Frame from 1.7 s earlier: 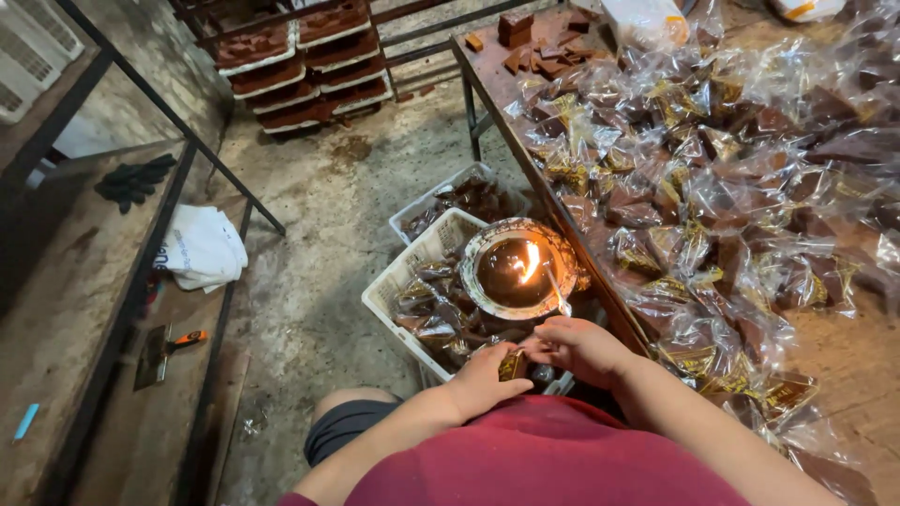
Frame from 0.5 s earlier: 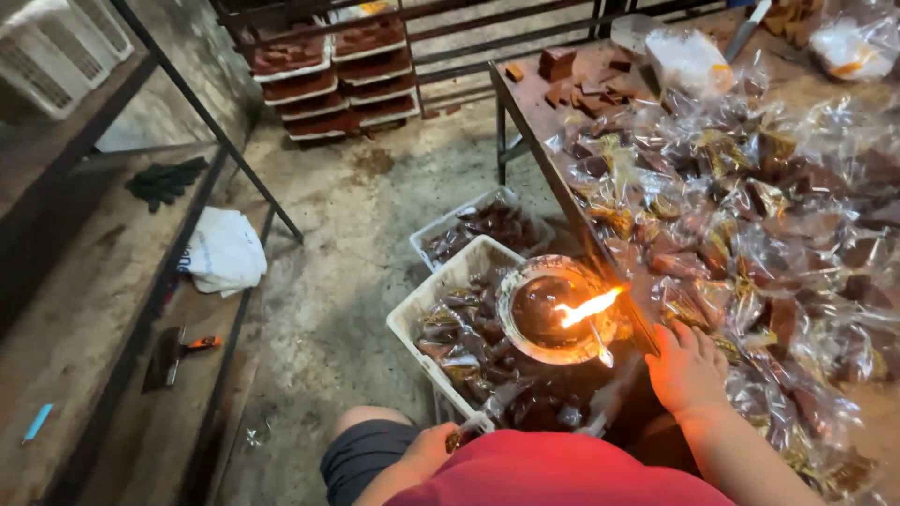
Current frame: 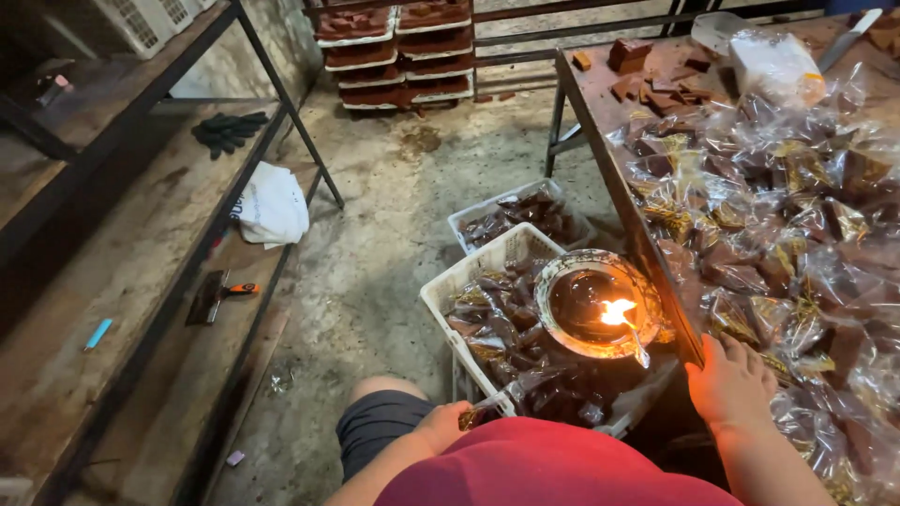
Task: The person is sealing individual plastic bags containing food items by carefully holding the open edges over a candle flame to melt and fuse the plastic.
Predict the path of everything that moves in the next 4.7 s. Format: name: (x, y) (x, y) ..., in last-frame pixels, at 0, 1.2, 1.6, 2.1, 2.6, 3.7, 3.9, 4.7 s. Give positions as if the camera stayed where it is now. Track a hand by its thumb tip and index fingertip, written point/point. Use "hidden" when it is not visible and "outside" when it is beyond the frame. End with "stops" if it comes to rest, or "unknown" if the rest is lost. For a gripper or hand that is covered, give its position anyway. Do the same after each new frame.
clear bag with brown wedge and gold label: (478, 415) (594, 389) (586, 359) (589, 382) (533, 372) hidden hidden hidden
left hand: (483, 430)/(476, 420) (602, 411)/(599, 390) (595, 346)/(601, 369) (585, 392)/(582, 360) (537, 358)/(516, 348) (557, 384)/(552, 371) (560, 376)/(555, 357) (566, 378)/(561, 378)
right hand: (691, 360)/(708, 335) (622, 349)/(610, 356) (656, 335)/(643, 347) (610, 359)/(605, 371) (692, 342)/(713, 320) (615, 367)/(621, 342) (629, 355)/(621, 360) (606, 377)/(642, 317)

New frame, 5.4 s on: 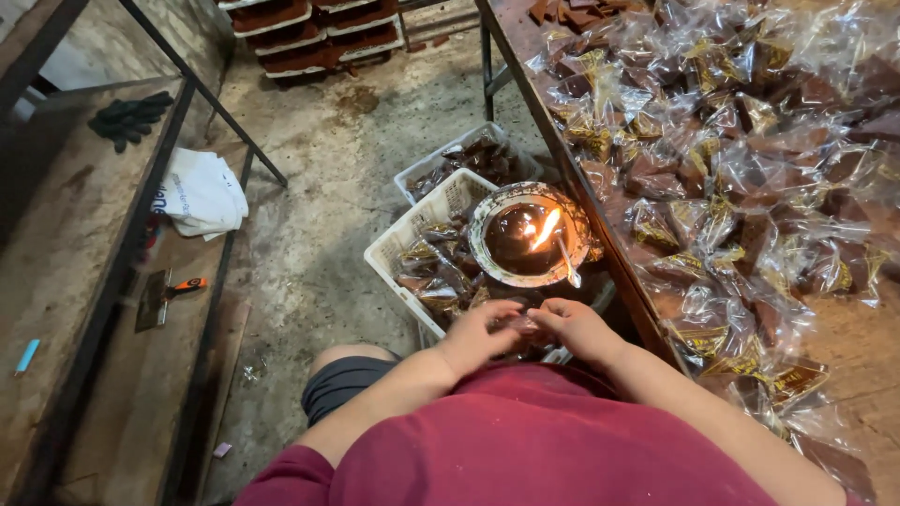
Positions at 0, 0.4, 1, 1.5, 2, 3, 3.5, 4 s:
clear bag with brown wedge and gold label: (522, 327) (518, 334) (516, 300) (517, 307) hidden hidden hidden hidden
clear bag with brown wedge and gold label: hidden hidden hidden hidden hidden (512, 316) (509, 320) (524, 332)
left hand: (519, 335)/(521, 307) (535, 348)/(528, 322) (518, 276)/(535, 299) (514, 318)/(503, 282) (485, 306)/(462, 294) (509, 324)/(499, 301) (496, 303)/(496, 300) (535, 358)/(529, 328)
right hand: (529, 312)/(539, 330) (521, 311)/(516, 304) (571, 271)/(568, 264) (531, 294)/(535, 307) (645, 264)/(649, 243) (545, 293)/(556, 265) (532, 308)/(536, 315) (569, 273)/(564, 280)

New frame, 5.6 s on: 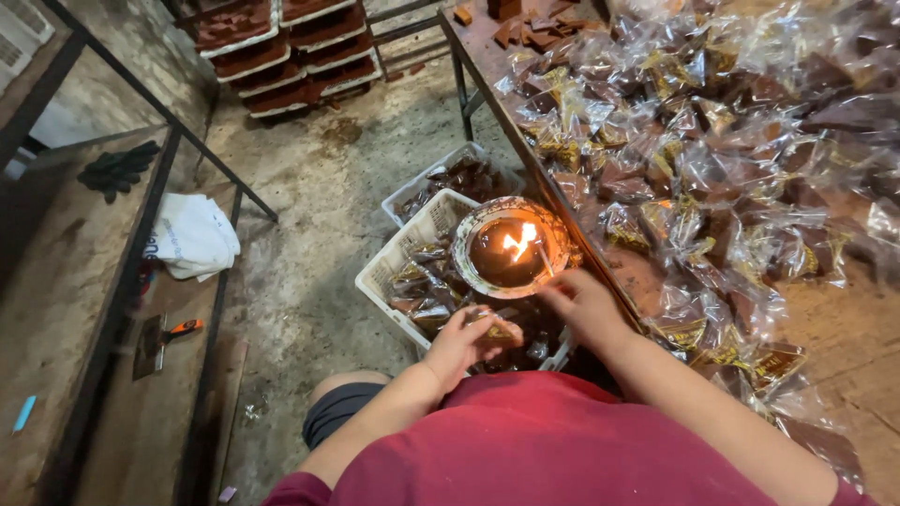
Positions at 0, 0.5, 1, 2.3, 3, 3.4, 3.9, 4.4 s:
clear bag with brown wedge and gold label: hidden (689, 258) (494, 329) (480, 322) (489, 329) (499, 322) (491, 333) (485, 332)
left hand: (490, 319)/(483, 309) (469, 322)/(467, 311) (503, 340)/(500, 303) (502, 337)/(493, 311) (524, 356)/(516, 348) (479, 314)/(496, 301) (483, 338)/(490, 309) (483, 330)/(483, 312)
right hand: (536, 289)/(544, 287) (697, 264)/(708, 239) (511, 334)/(518, 318) (505, 337)/(495, 331) (510, 345)/(514, 330) (513, 330)/(528, 344) (528, 302)/(531, 314) (524, 303)/(526, 305)

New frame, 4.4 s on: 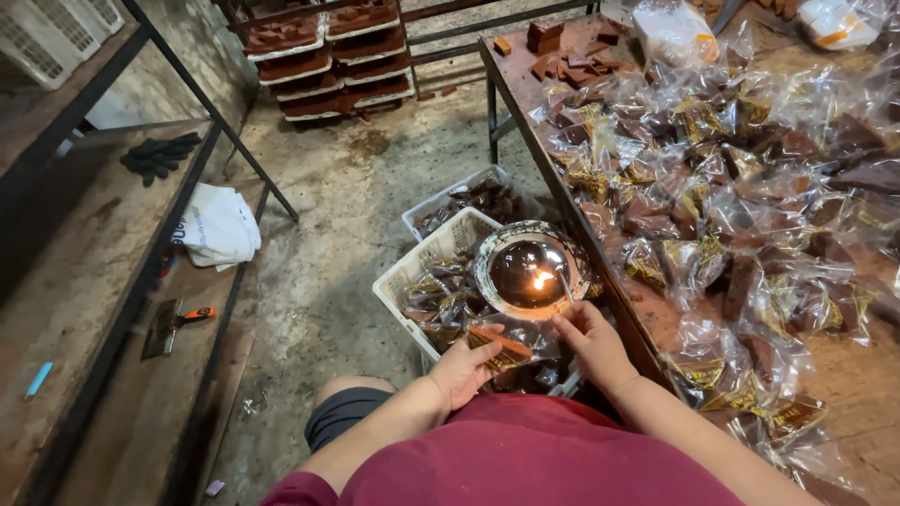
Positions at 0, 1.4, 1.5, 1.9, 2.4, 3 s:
clear bag with brown wedge and gold label: (505, 347) (529, 362) (529, 365) (542, 359) (530, 329) (513, 378)
left hand: (504, 345)/(504, 328) (527, 360)/(523, 334) (550, 385)/(540, 352) (554, 379)/(545, 354) (533, 326)/(546, 339) (522, 361)/(517, 343)
right hand: (546, 323)/(548, 325) (541, 336)/(545, 354) (544, 332)/(542, 340) (562, 314)/(558, 319) (580, 304)/(575, 300) (536, 352)/(546, 367)

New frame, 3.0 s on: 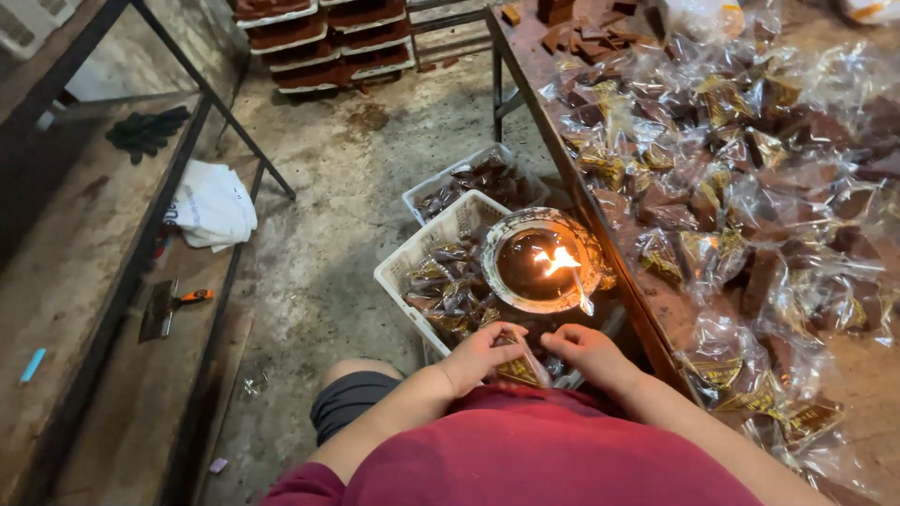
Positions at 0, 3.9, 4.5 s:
left hand: (527, 349)/(522, 330) (444, 306)/(441, 299) (521, 331)/(513, 310)

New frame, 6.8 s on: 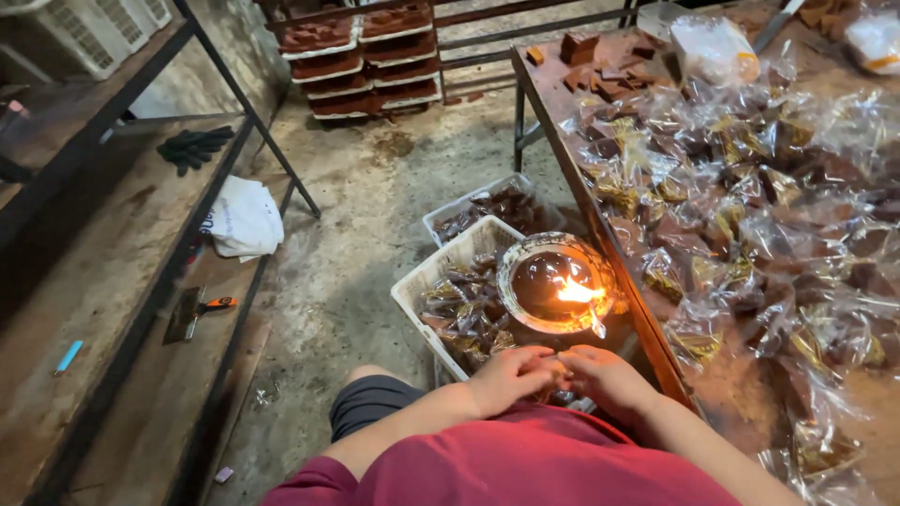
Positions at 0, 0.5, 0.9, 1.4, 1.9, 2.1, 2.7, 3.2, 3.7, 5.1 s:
clear bag with brown wedge and gold label: (551, 374) (543, 338) (556, 367) (536, 379) hidden hidden hidden hidden hidden hidden
clear bag with brown wedge and gold label: (693, 337) (693, 337) (693, 337) (693, 337) (692, 331) (691, 329) (535, 363) (532, 360) (527, 372) (548, 340)
left hand: (546, 374)/(547, 355) (551, 324)/(559, 340) (564, 363)/(563, 361) (549, 366)/(544, 347) (523, 357)/(510, 345) (517, 359)/(516, 351) (530, 367)/(535, 346) (526, 359)/(530, 339) (521, 346)/(519, 352) (548, 354)/(551, 363)
right hand: (561, 350)/(568, 366) (595, 321)/(590, 320) (571, 327)/(563, 327) (560, 348)/(570, 368) (643, 316)/(646, 302) (651, 329)/(680, 324) (550, 368)/(560, 321) (551, 366)/(550, 363) (569, 345)/(571, 315) (609, 316)/(601, 314)

